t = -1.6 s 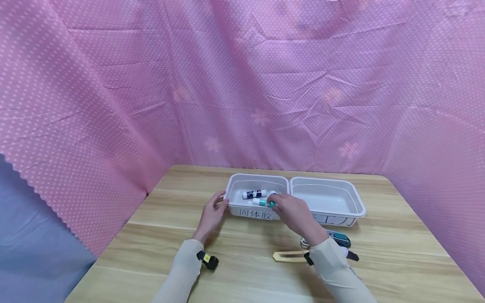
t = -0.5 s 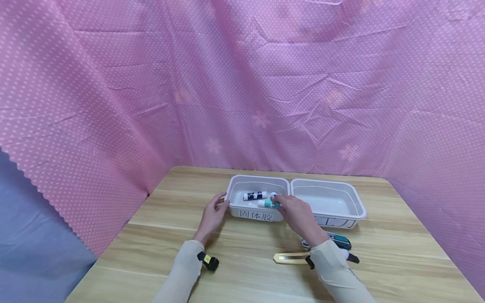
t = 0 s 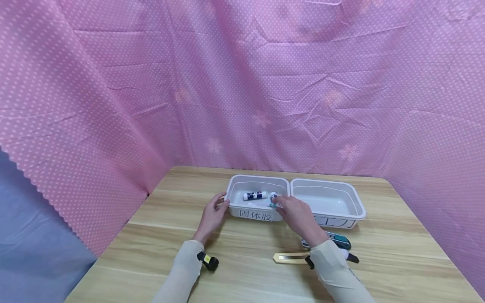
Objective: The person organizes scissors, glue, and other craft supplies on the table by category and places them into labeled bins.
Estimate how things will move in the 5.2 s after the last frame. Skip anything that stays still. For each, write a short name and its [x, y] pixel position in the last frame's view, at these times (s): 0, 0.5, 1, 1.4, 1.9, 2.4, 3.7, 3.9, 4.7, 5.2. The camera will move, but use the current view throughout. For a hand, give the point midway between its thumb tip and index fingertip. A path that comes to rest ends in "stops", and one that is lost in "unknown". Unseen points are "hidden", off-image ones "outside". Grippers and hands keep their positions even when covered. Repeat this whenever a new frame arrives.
yellow utility knife: [296, 258] [296, 258] [296, 258] [296, 258] [296, 258] [296, 258] [297, 253] [293, 251] [282, 229] [273, 215]
right hand: [270, 206] [270, 205] [274, 208] [278, 220] [281, 241] [297, 254] [303, 257] [300, 253] [289, 233] [282, 217]

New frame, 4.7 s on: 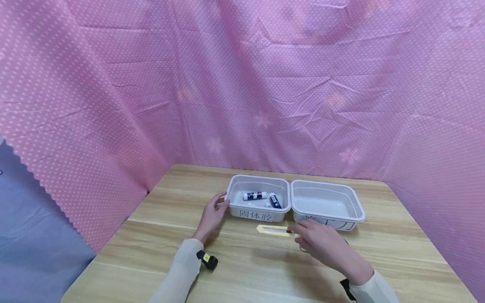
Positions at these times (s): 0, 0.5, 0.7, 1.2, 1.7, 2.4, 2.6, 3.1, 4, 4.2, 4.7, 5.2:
yellow utility knife: [280, 231] [271, 217] [274, 209] [285, 197] [303, 190] [316, 192] [316, 195] [324, 208] [329, 211] stops
right hand: [287, 235] [281, 219] [282, 213] [292, 203] [309, 196] [322, 199] [323, 200] [325, 203] [321, 202] [320, 205] [317, 220] [318, 235]

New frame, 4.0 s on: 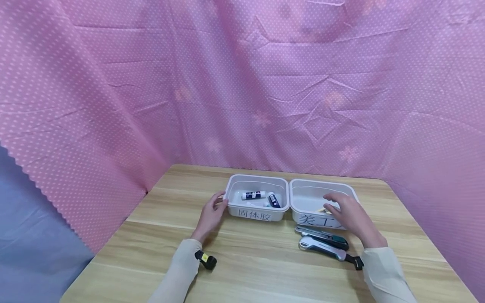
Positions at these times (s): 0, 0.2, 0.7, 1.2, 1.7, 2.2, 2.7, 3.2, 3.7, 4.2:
white and black utility knife: [324, 247] [324, 247] [324, 247] [324, 247] [324, 247] [318, 247] [315, 248] [312, 249] [308, 241] [298, 229]
right hand: [319, 201] [319, 204] [315, 220] [317, 234] [320, 241] [319, 248] [316, 250] [313, 249] [307, 238] [298, 226]

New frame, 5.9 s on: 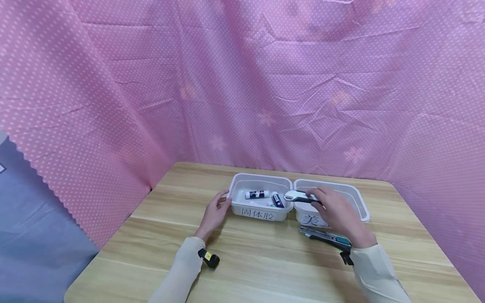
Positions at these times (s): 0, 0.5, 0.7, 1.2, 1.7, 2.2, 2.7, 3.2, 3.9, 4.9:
white and black utility knife: [306, 198] [316, 193] [318, 193] [322, 196] [323, 200] [323, 204] [323, 210] [319, 208] stops
right hand: [305, 199] [316, 194] [319, 194] [323, 197] [324, 201] [324, 204] [324, 204] [325, 201] [321, 201] [312, 225]

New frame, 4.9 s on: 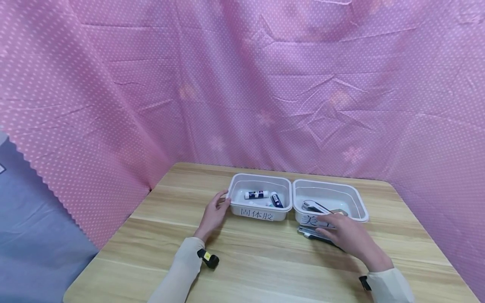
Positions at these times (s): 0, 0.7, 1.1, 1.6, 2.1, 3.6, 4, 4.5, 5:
teal and black utility knife: [324, 237] [324, 237] [324, 236] [324, 236] [324, 236] [317, 230] [313, 219] [313, 202] [315, 198]
right hand: [312, 225] [312, 233] [314, 235] [318, 237] [320, 238] [314, 230] [311, 219] [314, 204] [315, 200]

